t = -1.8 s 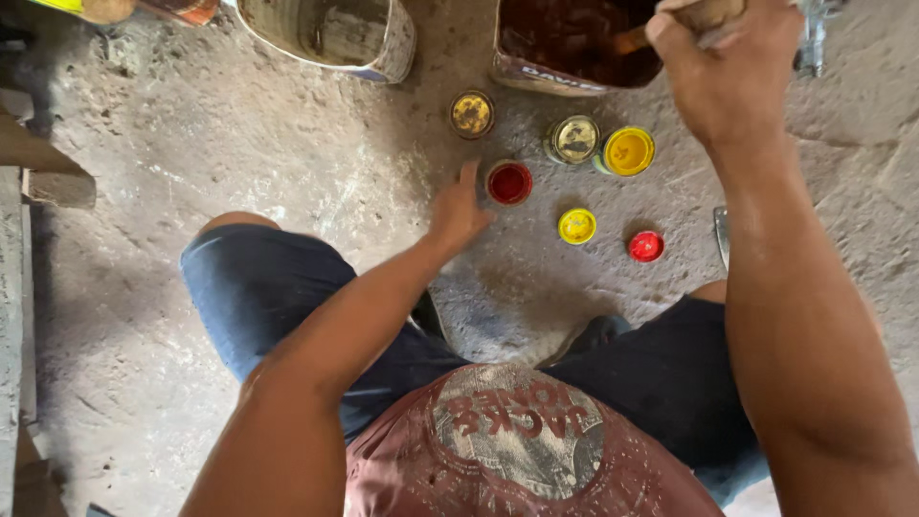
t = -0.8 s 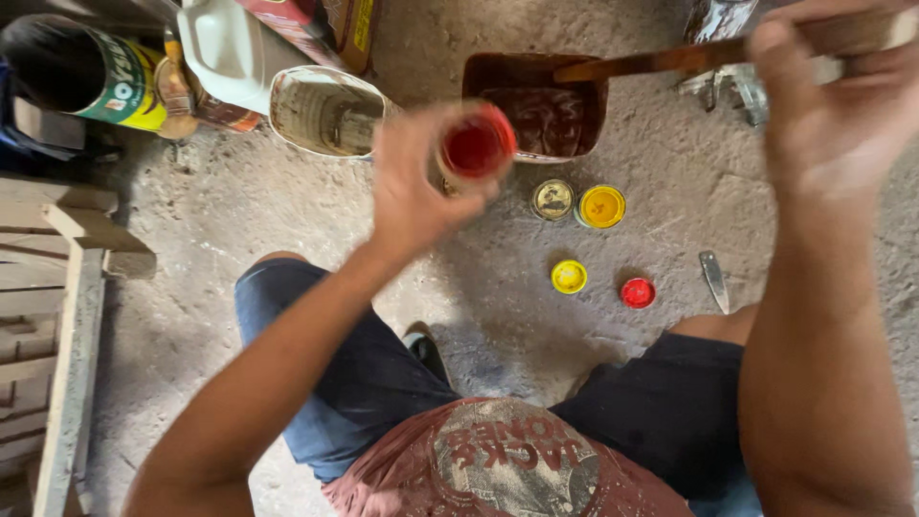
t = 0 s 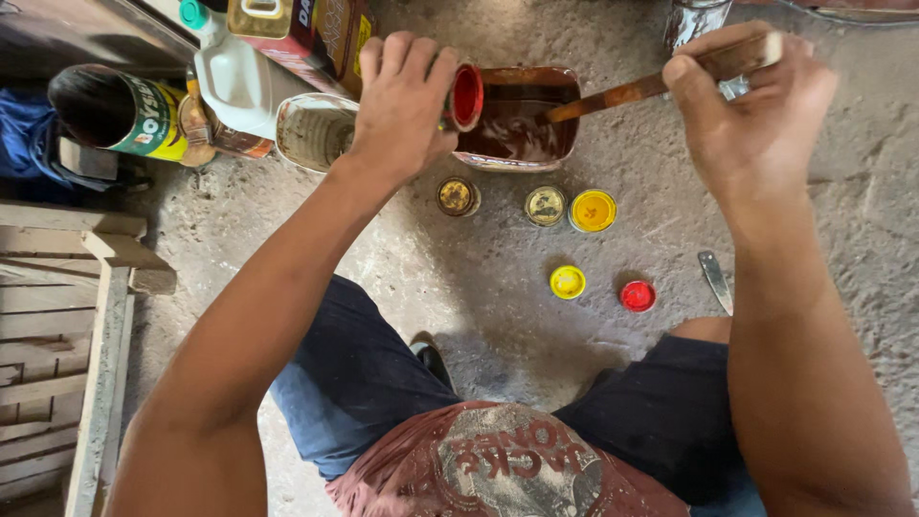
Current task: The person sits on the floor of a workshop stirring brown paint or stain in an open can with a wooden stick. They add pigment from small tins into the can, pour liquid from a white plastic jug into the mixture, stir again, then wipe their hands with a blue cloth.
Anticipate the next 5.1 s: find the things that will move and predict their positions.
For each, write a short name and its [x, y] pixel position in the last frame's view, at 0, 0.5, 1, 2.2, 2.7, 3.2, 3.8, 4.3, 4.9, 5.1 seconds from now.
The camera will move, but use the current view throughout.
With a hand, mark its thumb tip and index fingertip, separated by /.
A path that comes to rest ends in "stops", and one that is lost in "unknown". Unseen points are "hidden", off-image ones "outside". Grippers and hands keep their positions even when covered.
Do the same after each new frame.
wooden stirring stick: [661, 83] [625, 109] [589, 117] hidden hidden hidden [555, 163] [555, 164] [560, 153] [557, 153]
small tin of red pigment: [459, 98] [472, 92] [474, 82] [483, 264] [474, 263] stops
small tin of yellow pigment: [592, 211] [592, 211] [592, 211] [592, 211] [592, 211] [592, 211] [592, 211] [592, 211] [592, 211] [562, 207]
tin lid with yellow underside: [567, 281] [567, 281] [567, 281] [567, 281] [567, 281] [544, 288] [563, 245] [567, 228] hidden hidden
left hand: [448, 142]/[454, 57] [455, 133]/[464, 60] [465, 116]/[453, 50] [480, 292]/[473, 244] [627, 310]/[632, 293] [579, 301]/[591, 280] [572, 265]/[570, 243] [567, 251]/[560, 227] [633, 206]/[627, 175] [629, 197]/[627, 163]
right hand: [682, 70]/[690, 64] [646, 97]/[644, 95] [606, 108]/[611, 105] unknown

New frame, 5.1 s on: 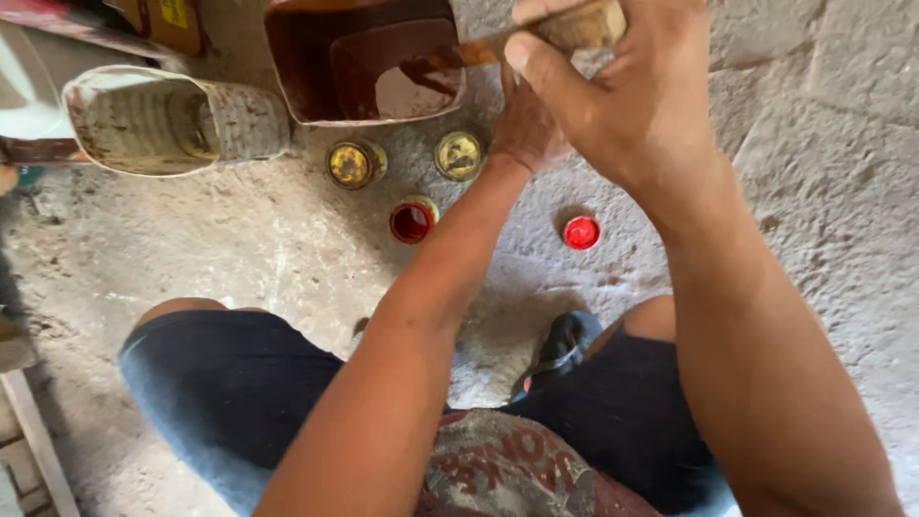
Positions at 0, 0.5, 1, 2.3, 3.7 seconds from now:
wooden stirring stick: [495, 49] [494, 47] [476, 4] [447, 47] [426, 37]
small tin of yellow pigment: [481, 160] [355, 162] [179, 165] [174, 135] [174, 135]
tin lid with yellow underside: hidden hidden [169, 178] [171, 130] [171, 130]
small tin with rusty ochre lid: [355, 164] [355, 164] hidden [348, 176] [134, 131]
left hand: [603, 96]/[596, 44] [531, 150]/[534, 118] [225, 212]/[127, 142] [358, 201]/[330, 138] [186, 156]/[55, 110]
right hand: [541, 54]/[552, 27] [515, 48]/[514, 24] outside [419, 44]/[418, 23] [385, 36]/[384, 17]

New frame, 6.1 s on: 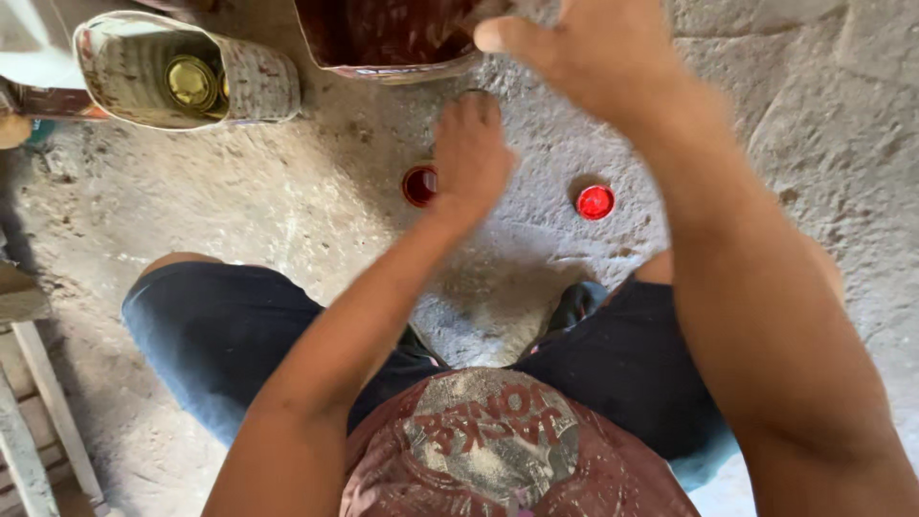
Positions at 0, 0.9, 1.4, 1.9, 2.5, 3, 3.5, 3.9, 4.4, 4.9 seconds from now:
wooden stirring stick: [485, 14] [473, 1] [473, 1] [473, 1] [473, 1] [473, 1] [473, 1] [473, 1] [473, 1] outside
small tin of black pigment: [477, 109] [523, 129] [520, 132] [519, 127] [517, 127] [516, 129] [517, 127] [512, 126] [512, 126] [508, 116]
gold tin lid with black underside: [477, 105] [526, 127] [523, 130] [522, 126] [520, 126] [519, 128] [519, 126] [528, 152] [520, 189] [498, 186]
small metal knife blade: hidden [668, 134] [566, 111] [541, 106] [553, 116] [561, 117] [556, 133] [559, 133] [625, 76] [598, 68]
left hand: [505, 147]/[495, 109] [526, 161]/[516, 104] [516, 147]/[511, 120] [511, 137]/[511, 120] [517, 156]/[514, 102] [518, 153]/[515, 101] [521, 153]/[512, 96] [534, 175]/[529, 129] [519, 213]/[514, 171] [509, 149]/[489, 89]
right hand: [513, 36]/[562, 9] [666, 138]/[672, 134] [562, 113]/[564, 102] [547, 111]/[551, 106] [545, 122]/[547, 118] [551, 121]/[554, 109] [544, 138]/[545, 137] [556, 132]/[557, 122] [620, 82]/[625, 56] outside

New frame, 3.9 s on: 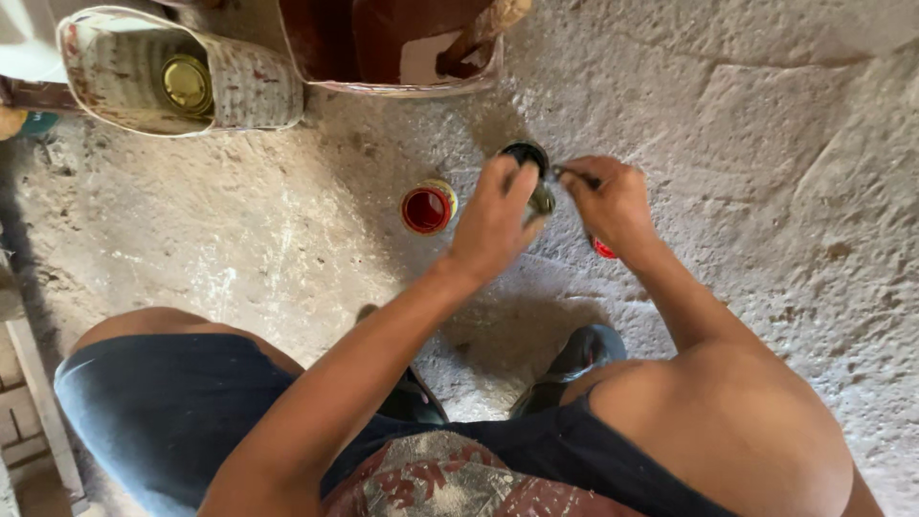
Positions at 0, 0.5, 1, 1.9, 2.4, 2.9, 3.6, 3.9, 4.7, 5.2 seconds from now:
wooden stirring stick: [480, 32] [480, 32] outside outside outside outside [374, 45] [302, 40] outside outside
small tin of black pigment: [524, 164] [524, 164] [519, 153] [198, 80] outside outside outside outside outside outside
gold tin lid with black underside: [536, 198] [526, 235] [503, 229] stops
small metal knife blade: [574, 175] [654, 119] [633, 116] stops
left hand: [541, 222]/[538, 174] [523, 259]/[520, 215] [518, 188]/[499, 123] [271, 119]/[128, 23] outside [221, 5]/outside [274, 19]/outside [274, 25]/outside outside outside
right hand: [571, 174]/[574, 163] [648, 125]/[656, 98] outside outside outside outside [362, 194]/[294, 140] [240, 222]/[84, 132] [595, 10]/outside outside

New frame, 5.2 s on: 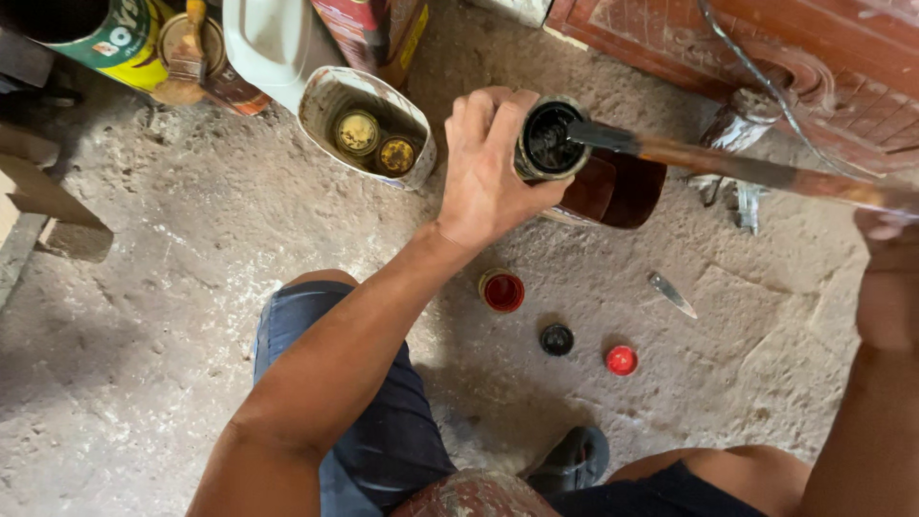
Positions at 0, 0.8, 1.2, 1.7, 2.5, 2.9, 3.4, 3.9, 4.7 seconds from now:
wooden stirring stick: [740, 167] [683, 194] [680, 195] [661, 204] [666, 209] [663, 202] [715, 178] [732, 224] [713, 285]
small tin of black pigment: [553, 139] [510, 137] [509, 137] [512, 144] [518, 148] [523, 148] [527, 146] [540, 148] [560, 165]
left hand: [565, 169]/[537, 93] [521, 173]/[493, 95] [519, 175]/[492, 99] [523, 179]/[497, 103] [526, 183]/[498, 108] [532, 184]/[507, 110] [535, 178]/[511, 106] [546, 179]/[526, 106] [557, 198]/[549, 122]
right hand: [856, 225]/[850, 213] [697, 194]/[704, 185] [675, 197]/[685, 187] [656, 206]/[664, 192] [656, 204]/[665, 193] [661, 206]/[667, 191] [755, 194]/[764, 186] [792, 231]/[797, 220] [715, 359]/[743, 333]

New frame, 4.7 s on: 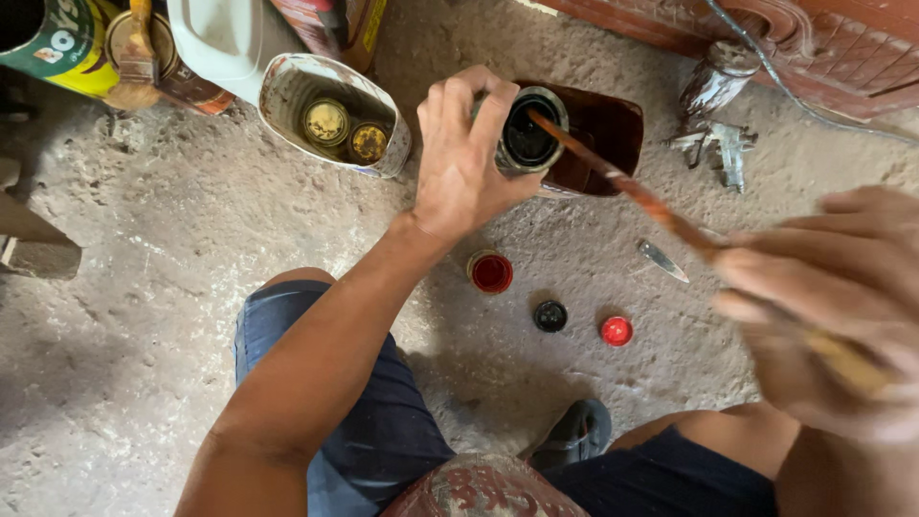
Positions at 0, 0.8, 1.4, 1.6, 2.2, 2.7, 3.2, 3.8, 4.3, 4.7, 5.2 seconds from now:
wooden stirring stick: [689, 234] [707, 118] [671, 153] [650, 148] [660, 164] [652, 168] [640, 169] [670, 167] [787, 138] [779, 158] [656, 184]
open rectangular can of brown paint: [586, 141] [586, 141] [586, 141] [586, 141] [586, 141] [586, 141] [579, 149] [556, 155] [560, 102] [541, 93] [565, 125]
small tin of black pigment: [531, 129] [521, 111] [480, 102] [498, 146] [596, 287] [578, 279] [571, 273] stops
left hand: [533, 166]/[515, 84] [533, 148]/[501, 64] [496, 139]/[456, 65] [515, 176]/[478, 106] [586, 314]/[595, 262] [583, 300]/[574, 249] [565, 187]/[565, 208] [539, 188]/[546, 190] [528, 151]/[535, 152] [512, 153]/[517, 152] [536, 166]/[541, 165]
right hand: [697, 310]/[722, 280] [787, 171]/[815, 147] [714, 145]/[720, 135] [661, 149]/[668, 141] [656, 177]/[663, 165] [650, 180]/[657, 166] [632, 173]/[639, 162] [683, 163]/[687, 160] [846, 208]/[872, 180] [831, 233]/[868, 206] [657, 179]/[675, 168]

